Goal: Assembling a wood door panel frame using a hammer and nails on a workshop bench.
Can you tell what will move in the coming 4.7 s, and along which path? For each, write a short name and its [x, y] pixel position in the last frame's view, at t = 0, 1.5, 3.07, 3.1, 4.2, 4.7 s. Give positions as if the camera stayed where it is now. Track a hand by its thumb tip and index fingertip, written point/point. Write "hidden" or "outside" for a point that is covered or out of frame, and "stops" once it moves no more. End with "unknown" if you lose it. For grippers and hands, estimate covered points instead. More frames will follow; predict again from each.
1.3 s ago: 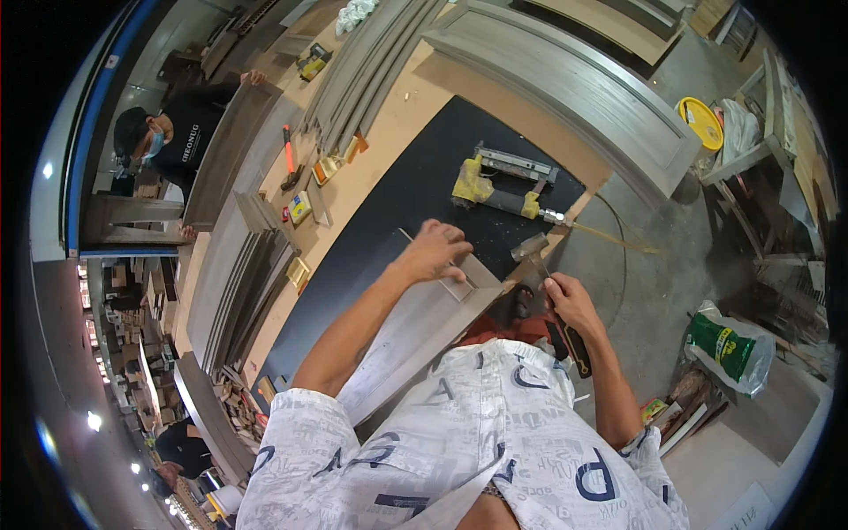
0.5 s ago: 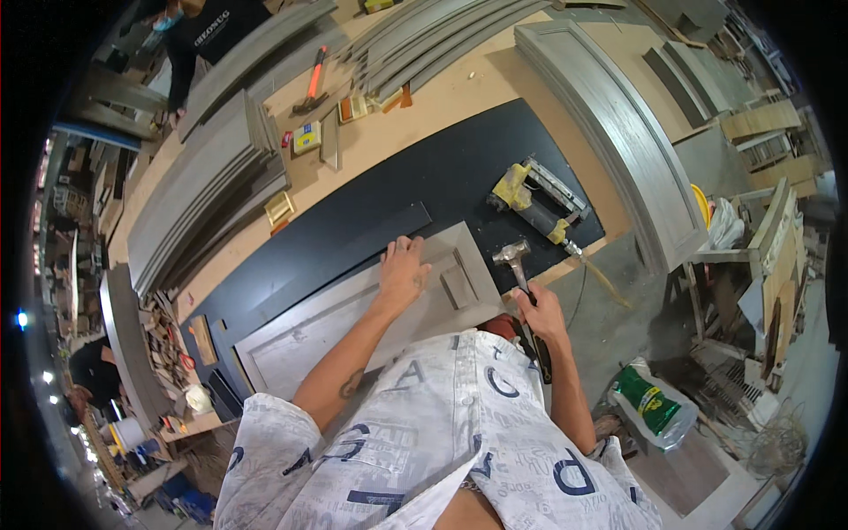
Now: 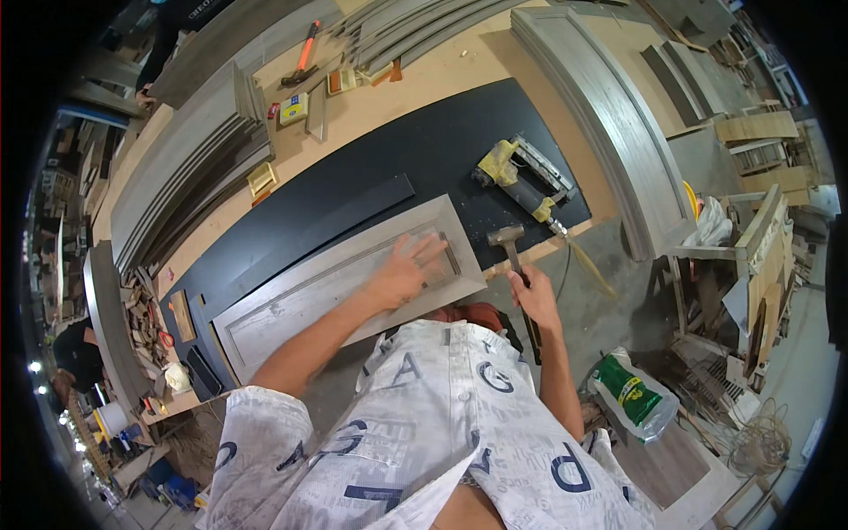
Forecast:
gray-brown wooden door panel: [347, 289] [279, 288] [288, 272] [286, 270] [362, 258] [299, 269]
hammer with black and yellow handle: [521, 281] [538, 233] [472, 212] [467, 215] [409, 208] [413, 201]
left hand: [419, 282]/[441, 261] [414, 222]/[446, 198] [327, 246]/[350, 221] [328, 246]/[351, 222] [340, 236]/[366, 211] [283, 275]/[278, 260]
right hand: [509, 273]/[515, 283] [540, 242]/[540, 237] [456, 215]/[476, 221] [449, 220]/[468, 226] [409, 216]/[423, 206] [403, 220]/[413, 222]

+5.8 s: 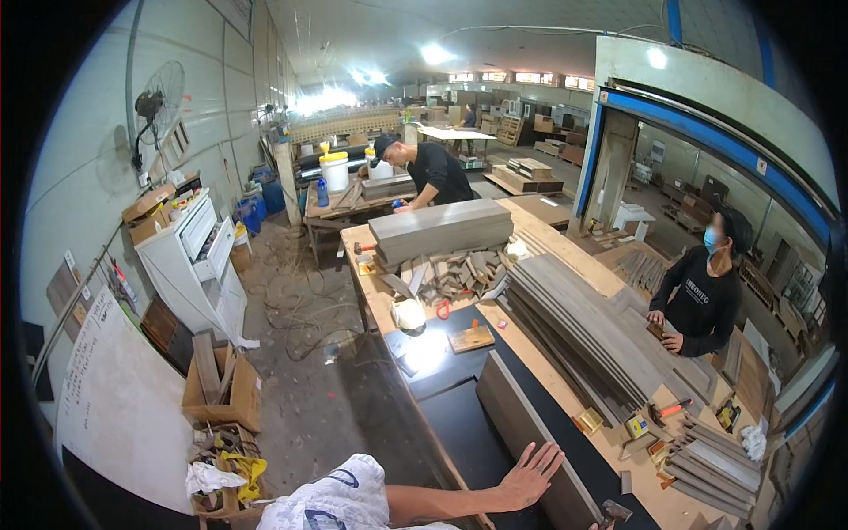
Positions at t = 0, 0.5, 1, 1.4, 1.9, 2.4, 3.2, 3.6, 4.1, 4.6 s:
left hand: [549, 485]/[562, 454] [547, 481]/[558, 454] [545, 477]/[560, 454] [561, 496]/[583, 491] [568, 489]/[584, 486] [581, 482]/[580, 478] [584, 476]/[572, 473] [598, 453]/[582, 453] [591, 455]/[585, 445] [590, 455]/[590, 429]

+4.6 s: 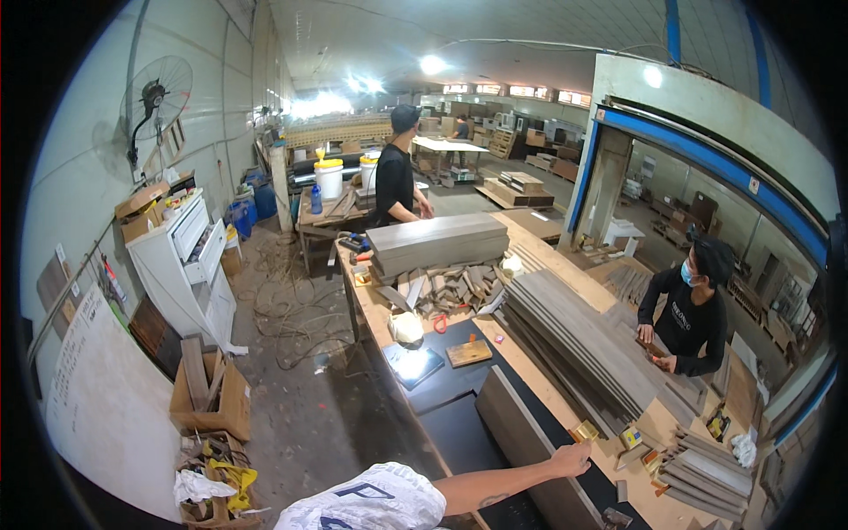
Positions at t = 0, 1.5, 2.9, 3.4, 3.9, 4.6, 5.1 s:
gray-brown wooden door panel: [530, 448] [531, 450] [531, 470] [531, 466] stops
hammer with black and yellow handle: [615, 522] [609, 529] outside outside outside [641, 529] [642, 528]
left hand: [587, 465]/[587, 441] [590, 462]/[589, 448] [573, 465]/[563, 462] [578, 459]/[560, 459] [583, 451]/[564, 458] stops
right hand: outside/[615, 527] outside/[616, 527] outside/[632, 529] outside/[630, 529] outside/[634, 524] stops

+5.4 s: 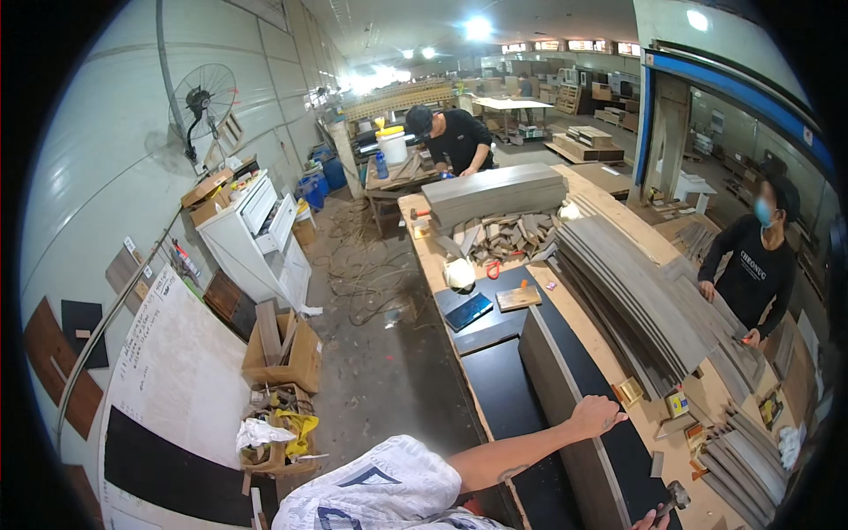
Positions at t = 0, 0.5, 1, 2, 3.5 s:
gray-brown wooden door panel: [564, 412] [575, 426] [568, 429] [571, 424] [581, 455]
hammer with black and yellow handle: [662, 513] [648, 529] outside [584, 508] outside
left hand: [626, 417]/[604, 419] [586, 456]/[603, 446] [570, 445]/[592, 449] [579, 446]/[591, 446] [597, 505]/[621, 515]
right hand: [655, 509]/[663, 503] [655, 516]/[663, 508] [620, 524]/[628, 523] [594, 481]/[607, 479] outside

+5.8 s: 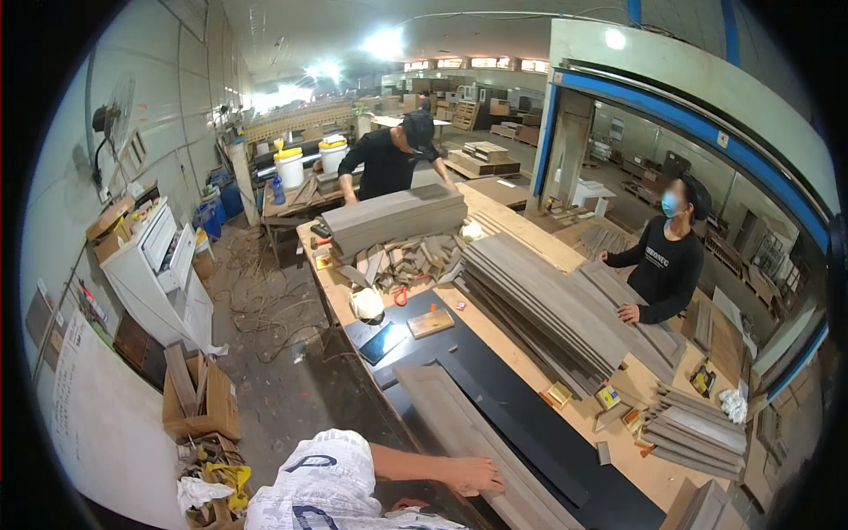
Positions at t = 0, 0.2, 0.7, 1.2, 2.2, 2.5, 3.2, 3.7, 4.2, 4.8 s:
gray-brown wooden door panel: [484, 457] [481, 450] [502, 442] [511, 442] [497, 427] [496, 425] [499, 426] [500, 423] [499, 438] [502, 443]
hammer with black and yellow handle: hidden hidden hidden hidden [524, 371] [493, 365] [512, 391] [543, 442] hidden hidden
left hand: [475, 495]/[506, 488] [469, 483]/[494, 474] [506, 446]/[508, 433] [480, 368]/[444, 346] [474, 365]/[454, 353] [475, 364]/[455, 351] [467, 358]/[455, 354] [462, 349]/[451, 338] [494, 418]/[483, 392] [478, 379]/[468, 372]
right hand: outside outside outside outside [507, 368]/[511, 369] [474, 351]/[479, 349] [491, 379]/[498, 380] [525, 423]/[529, 422] outside outside

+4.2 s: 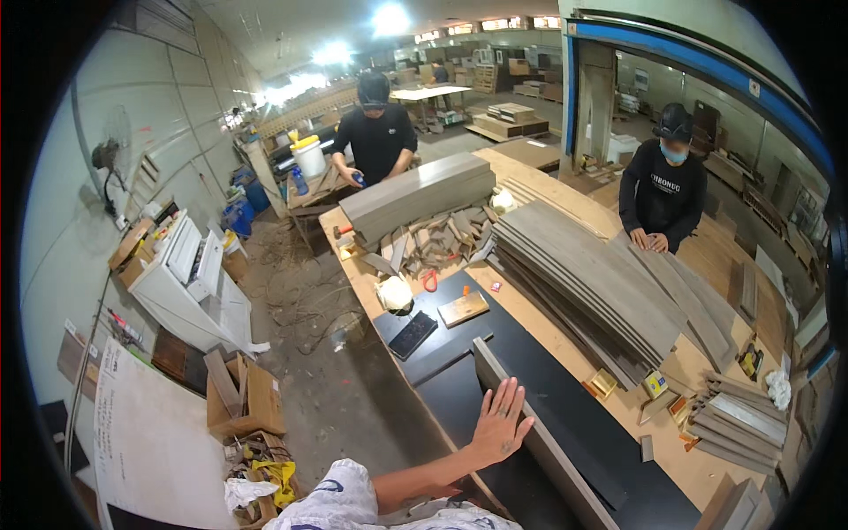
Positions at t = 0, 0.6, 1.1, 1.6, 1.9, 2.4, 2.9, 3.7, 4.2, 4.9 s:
gray-brown wooden door panel: [537, 440] [542, 442] [516, 432] [534, 422] [540, 414] [530, 430] [531, 431] [510, 441] [487, 425] [482, 424]
left hand: [532, 419]/[521, 390] [517, 373]/[506, 365] [477, 376]/[470, 365] [491, 371]/[479, 361] [480, 343]/[472, 347] [455, 340]/[473, 345] [482, 354]/[470, 348] [460, 355]/[458, 345] [453, 351]/[454, 341] [446, 353]/[456, 339]

